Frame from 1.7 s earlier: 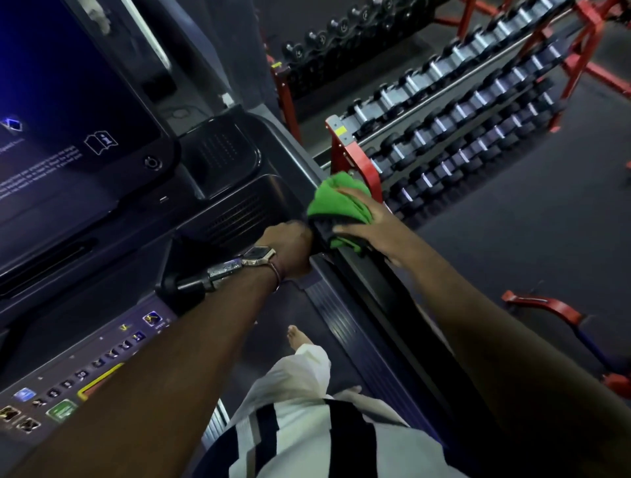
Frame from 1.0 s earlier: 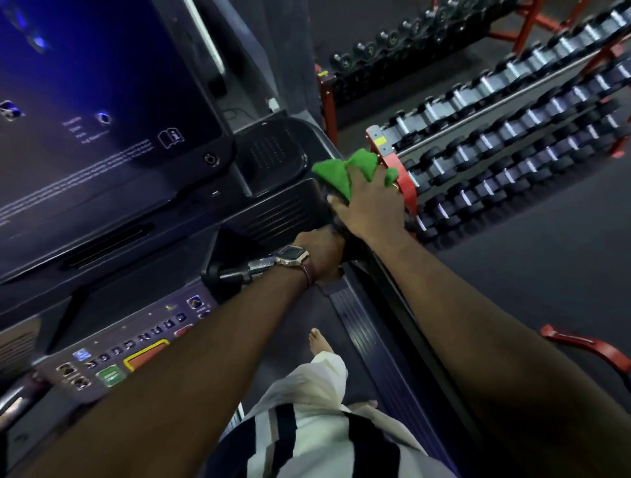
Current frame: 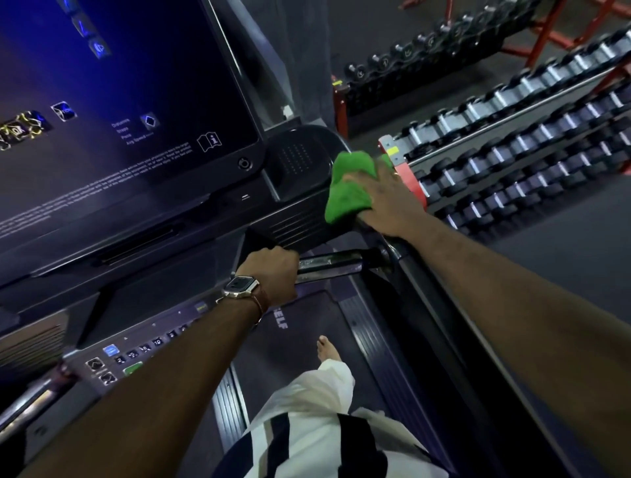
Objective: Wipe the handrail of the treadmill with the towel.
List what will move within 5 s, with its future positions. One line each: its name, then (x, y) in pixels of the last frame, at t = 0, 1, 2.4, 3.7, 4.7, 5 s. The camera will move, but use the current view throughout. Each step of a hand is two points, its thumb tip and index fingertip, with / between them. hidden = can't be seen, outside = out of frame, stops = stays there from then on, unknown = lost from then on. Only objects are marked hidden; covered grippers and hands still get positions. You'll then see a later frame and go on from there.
green and grey towel: (353, 185) (337, 249) (326, 267) (333, 273) (305, 283) (276, 283)
left hand: (295, 284)/(289, 267) (270, 292)/(263, 267) (271, 288)/(269, 271) (276, 271)/(269, 269) (277, 274)/(267, 266) (248, 270)/(261, 256)
right hand: (359, 211)/(349, 176) (305, 271)/(323, 248) (304, 283)/(325, 262) (363, 250)/(340, 253) (288, 285)/(304, 279) (275, 311)/(284, 258)

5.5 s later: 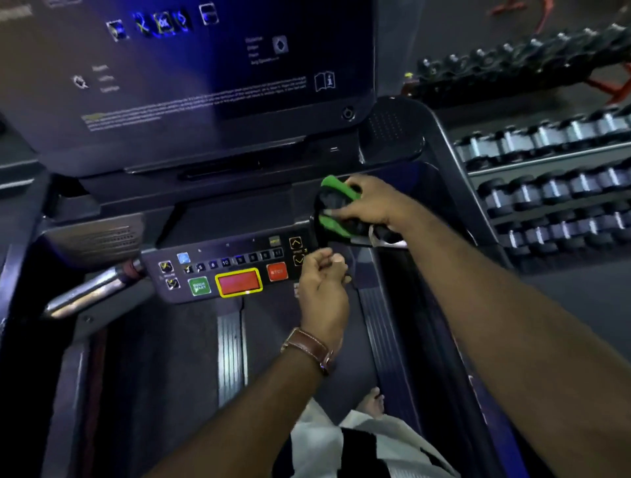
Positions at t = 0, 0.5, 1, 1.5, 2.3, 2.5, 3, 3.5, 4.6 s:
green and grey towel: (340, 209) (404, 258) (392, 267) (433, 295) (403, 299) (390, 294) (358, 245) (345, 233) (386, 231)
left hand: (340, 257)/(335, 246) (373, 248)/(374, 253) (364, 260)/(370, 242) (386, 274)/(371, 265) (357, 292)/(362, 285) (364, 273)/(363, 260) (328, 253)/(361, 245) (315, 256)/(331, 258) (324, 252)/(367, 265)
right hand: (322, 213)/(345, 203) (398, 231)/(411, 240) (398, 276)/(400, 263) (437, 224)/(428, 243) (451, 254)/(453, 252) (393, 297)/(398, 231) (355, 243)/(366, 195) (334, 205)/(333, 200) (397, 240)/(386, 211)

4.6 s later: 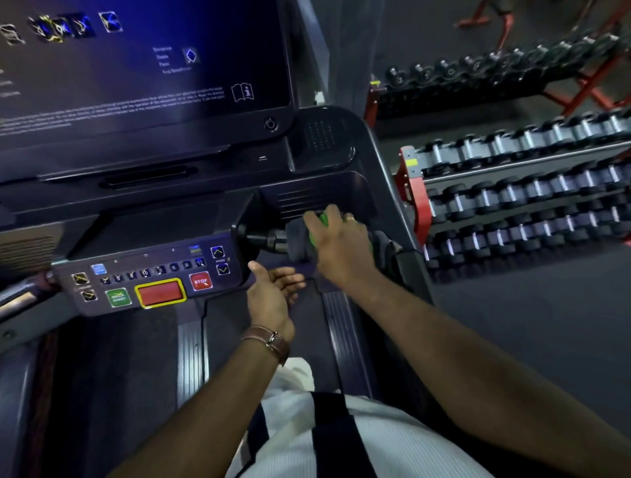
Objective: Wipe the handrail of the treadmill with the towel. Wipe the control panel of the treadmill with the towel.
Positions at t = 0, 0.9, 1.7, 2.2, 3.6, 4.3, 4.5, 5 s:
green and grey towel: (315, 239) (390, 204) (361, 158) (368, 178) (247, 395) outside outside outside
left hand: (251, 261)/(294, 273) (350, 259)/(329, 232) (355, 258)/(327, 238) (356, 259)/(325, 239) (216, 386)/(196, 340) outside outside outside
right hand: (326, 248)/(315, 219) (371, 218)/(395, 184) (345, 172)/(357, 141) (371, 212)/(357, 177) (238, 347)/(237, 328) outside outside outside

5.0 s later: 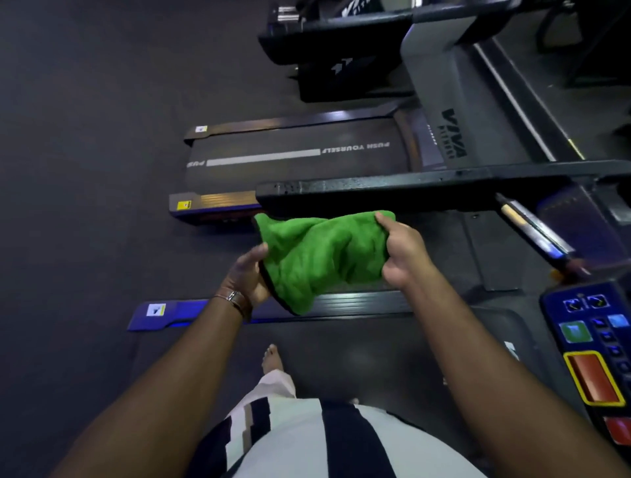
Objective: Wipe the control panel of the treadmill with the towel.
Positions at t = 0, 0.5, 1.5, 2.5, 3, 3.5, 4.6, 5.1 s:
green and grey towel: (323, 256) (306, 233) (298, 192) (302, 188) (294, 191) (308, 187) (326, 184) (332, 179)
left hand: (280, 237)/(303, 240) (272, 239)/(282, 223) (290, 200)/(297, 192) (262, 184)/(272, 188) (262, 182)/(258, 199) (260, 182)/(258, 201) (268, 179)/(263, 193) (273, 179)/(269, 194)
right hand: (370, 218)/(359, 222) (373, 237)/(366, 226) (302, 209)/(302, 174) (288, 175)/(302, 178) (284, 193)/(285, 199) (287, 177)/(294, 180) (312, 188)/(320, 177) (303, 182)/(315, 175)

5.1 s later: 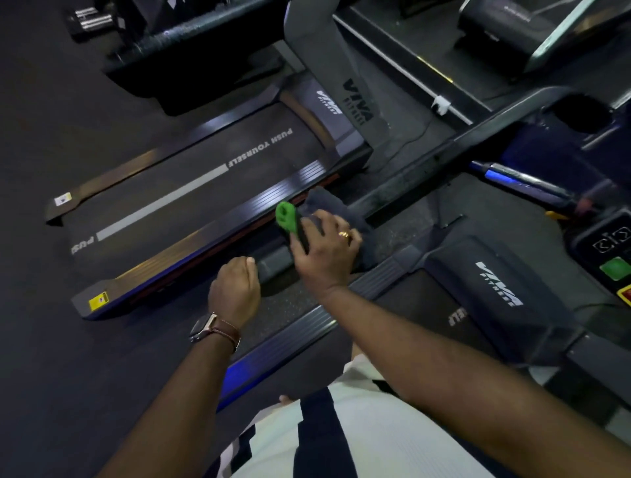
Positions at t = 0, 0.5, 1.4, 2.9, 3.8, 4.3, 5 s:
green and grey towel: (320, 225) (311, 270) (326, 251) (295, 237) (310, 241) (321, 271) (330, 277)
left hand: (249, 257)/(251, 276) (293, 231)/(278, 255) (291, 232)/(277, 256) (231, 266)/(236, 264) (269, 236)/(263, 249) (317, 248)/(288, 248) (322, 261)/(288, 247)
right hand: (290, 243)/(296, 228) (307, 254)/(312, 251) (340, 235)/(323, 236) (269, 244)/(283, 246) (294, 265)/(299, 235) (319, 262)/(311, 251) (349, 248)/(333, 252)

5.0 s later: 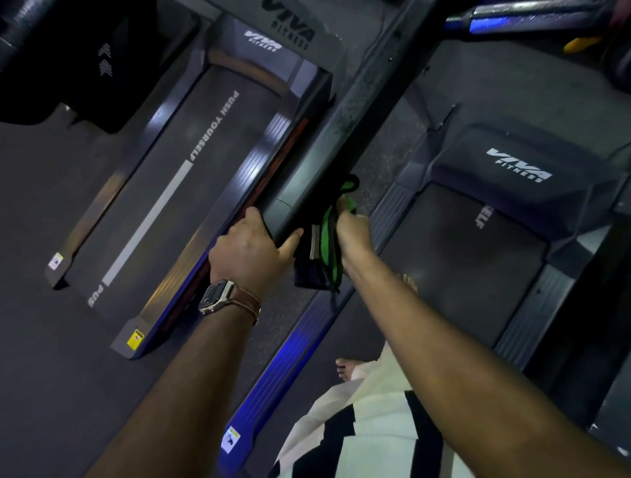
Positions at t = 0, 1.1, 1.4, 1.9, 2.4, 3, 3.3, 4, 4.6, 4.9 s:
green and grey towel: (325, 239) (335, 204) (312, 230) (327, 224) (334, 210) (361, 155) (354, 166) (355, 169) (355, 90) (337, 85)
left hand: (304, 228)/(259, 228) (305, 198)/(262, 229) (308, 196)/(265, 232) (334, 179)/(287, 178) (331, 181)/(299, 174) (332, 188)/(301, 176) (333, 190)/(301, 175) (332, 187)/(299, 175) (335, 186)/(307, 171) (333, 180)/(299, 168)
right hand: (334, 198)/(317, 210) (323, 192)/(327, 205) (333, 204)/(303, 202) (337, 200)/(307, 197) (336, 182)/(317, 180) (365, 124)/(340, 128) (364, 131)/(335, 131) (358, 150)/(341, 157) (287, 134)/(301, 129) (301, 155)/(321, 156)

